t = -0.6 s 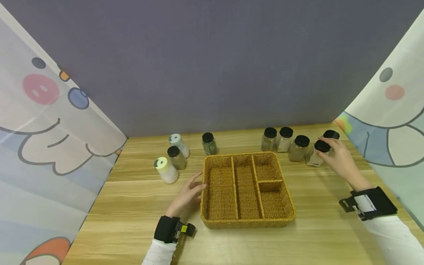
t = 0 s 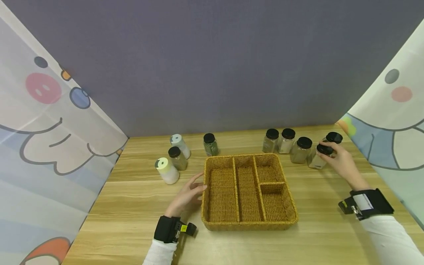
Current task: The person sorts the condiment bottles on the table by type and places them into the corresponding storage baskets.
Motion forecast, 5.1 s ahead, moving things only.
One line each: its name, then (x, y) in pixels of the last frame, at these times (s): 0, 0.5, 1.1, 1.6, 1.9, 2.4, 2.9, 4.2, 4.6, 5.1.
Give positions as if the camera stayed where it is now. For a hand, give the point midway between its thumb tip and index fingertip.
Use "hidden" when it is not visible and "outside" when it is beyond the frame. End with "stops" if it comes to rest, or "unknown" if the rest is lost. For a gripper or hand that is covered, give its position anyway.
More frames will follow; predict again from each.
black-lidded jar of pale seasoning: (320, 157) (320, 157) (321, 156) (314, 153) (306, 151) (291, 151) (278, 153) (268, 160) stops
right hand: (325, 149) (324, 149) (326, 146) (320, 146) (311, 145) (293, 145) (279, 147) (267, 154) (265, 156) (265, 157)

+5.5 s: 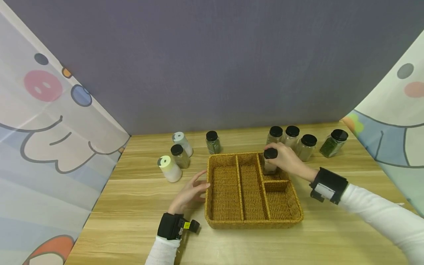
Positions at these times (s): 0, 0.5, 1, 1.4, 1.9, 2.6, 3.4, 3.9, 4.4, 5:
black-lidded jar of brown spice: (306, 147) (306, 147) (306, 147) (306, 147) (306, 147) (306, 147) (304, 149) (304, 149) (304, 147) (300, 135)
right hand: (267, 156) (268, 156) (268, 155) (274, 146) (295, 129) (306, 133) (306, 141) (307, 141) (306, 138) (302, 125)

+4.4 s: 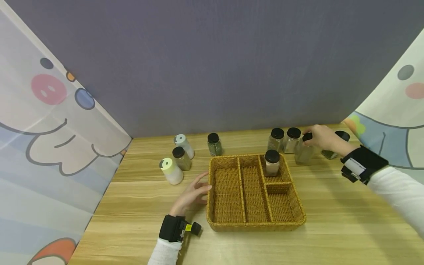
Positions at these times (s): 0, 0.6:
black-lidded jar of brown spice: (305, 149) (302, 137)
right hand: (308, 139) (303, 126)

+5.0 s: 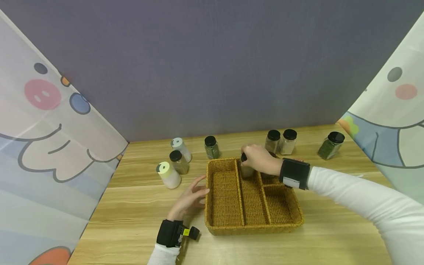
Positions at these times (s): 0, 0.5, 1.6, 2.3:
right hand: (243, 163) (242, 166) (246, 149) (269, 130)

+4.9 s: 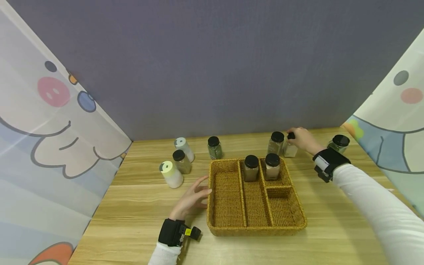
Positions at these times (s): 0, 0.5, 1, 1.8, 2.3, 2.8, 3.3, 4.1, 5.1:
black-lidded jar of white granules: (291, 145) (292, 144) (296, 145) (297, 148) (297, 150) (291, 159) (286, 165) (280, 171) (276, 174)
right hand: (291, 136) (293, 136) (297, 136) (297, 139) (297, 142) (292, 151) (285, 157) (279, 165) (275, 172)

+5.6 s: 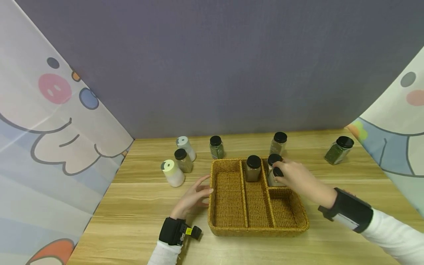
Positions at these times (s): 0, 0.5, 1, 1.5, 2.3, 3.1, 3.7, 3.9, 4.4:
right hand: (276, 176) (275, 177) (275, 179) (274, 179) (284, 168) (312, 148) (329, 138) (332, 136) (339, 138)

